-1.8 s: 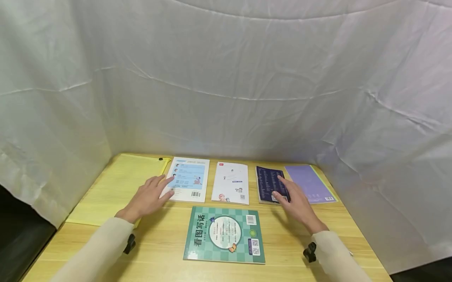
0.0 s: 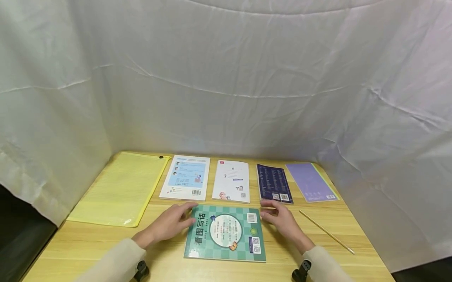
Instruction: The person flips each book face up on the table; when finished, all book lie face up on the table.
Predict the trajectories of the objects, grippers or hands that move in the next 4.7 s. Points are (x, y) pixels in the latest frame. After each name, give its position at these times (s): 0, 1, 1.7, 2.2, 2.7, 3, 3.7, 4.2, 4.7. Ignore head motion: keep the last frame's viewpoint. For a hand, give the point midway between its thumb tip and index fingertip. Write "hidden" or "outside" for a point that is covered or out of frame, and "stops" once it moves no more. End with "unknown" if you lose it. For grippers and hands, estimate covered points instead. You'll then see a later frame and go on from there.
green checkered book: (225, 232) (226, 230) (226, 226) (224, 221) (223, 218) (223, 215) (224, 206) stops
left hand: (199, 212) (194, 209) (193, 207) (194, 207) (193, 204) (192, 204) (190, 198) (189, 199) (190, 195)

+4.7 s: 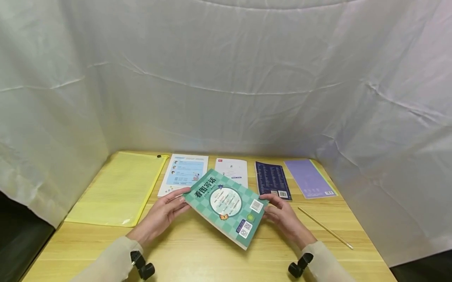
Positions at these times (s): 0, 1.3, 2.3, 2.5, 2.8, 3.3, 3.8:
green checkered book: (225, 205) (225, 198) (226, 195) (226, 194) (228, 195) (228, 196) (227, 190)
left hand: (189, 194) (188, 189) (188, 184) (187, 183) (191, 184) (192, 186) (190, 182)
right hand: (263, 203) (264, 195) (269, 191) (270, 189) stops

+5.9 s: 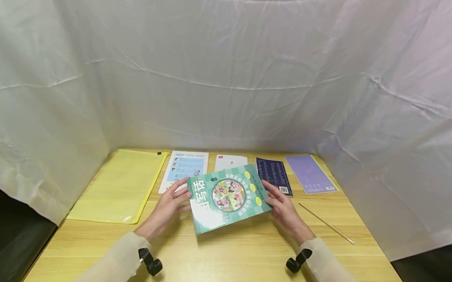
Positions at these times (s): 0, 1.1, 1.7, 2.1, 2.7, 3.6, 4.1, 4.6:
green checkered book: (228, 197) (227, 207) (227, 219) (227, 223) stops
left hand: (190, 185) (192, 192) (195, 203) (194, 209) (195, 209) (195, 197) (204, 182) (209, 180)
right hand: (266, 190) (262, 196) (260, 204) (259, 206) (261, 207) (263, 195) (261, 180) (254, 175)

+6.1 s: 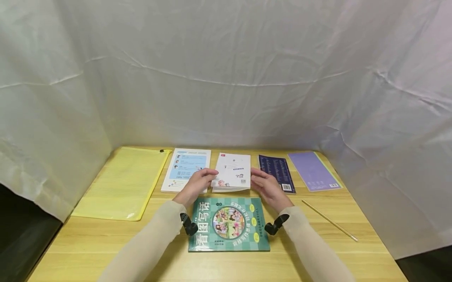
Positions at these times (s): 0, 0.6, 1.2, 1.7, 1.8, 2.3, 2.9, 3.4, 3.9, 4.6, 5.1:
white cartoon storybook: (232, 172) (232, 170) (235, 165) (234, 166) (235, 167) (237, 169) (237, 175) (234, 177) (233, 180) stops
left hand: (218, 175) (216, 175) (221, 175) (218, 174) (218, 174) (218, 175) (215, 177) (207, 172) (204, 174) stops
right hand: (253, 173) (250, 173) (253, 168) (254, 171) (254, 171) (255, 172) (259, 172) (262, 172) (264, 177) (269, 178) (268, 174)

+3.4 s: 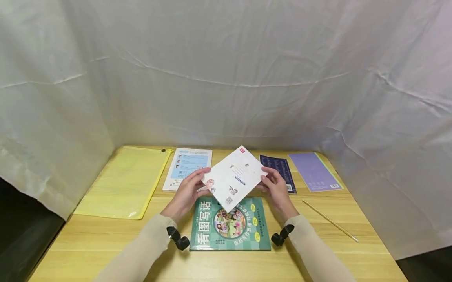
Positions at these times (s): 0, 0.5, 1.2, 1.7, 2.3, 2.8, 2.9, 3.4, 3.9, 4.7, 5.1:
left hand: (208, 171) (206, 174) (205, 179) (204, 176) (204, 171) (203, 166) (202, 166) (200, 165) (199, 166) (199, 171) (201, 172)
right hand: (263, 172) (265, 176) (270, 177) (269, 174) (271, 170) (272, 169) (272, 168) (272, 167) (270, 169) (266, 174) (265, 175)

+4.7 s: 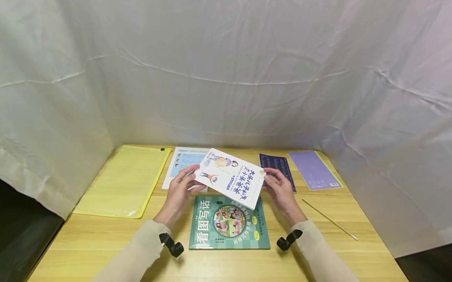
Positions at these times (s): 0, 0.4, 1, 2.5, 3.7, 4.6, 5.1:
white cartoon storybook: (231, 177) (232, 176) (230, 179) (232, 184) (235, 176) (238, 167) (237, 169)
left hand: (198, 170) (200, 171) (202, 172) (207, 182) (216, 187) (223, 176) (224, 175)
right hand: (266, 173) (264, 174) (262, 176) (263, 176) (253, 182) (256, 174) (254, 172)

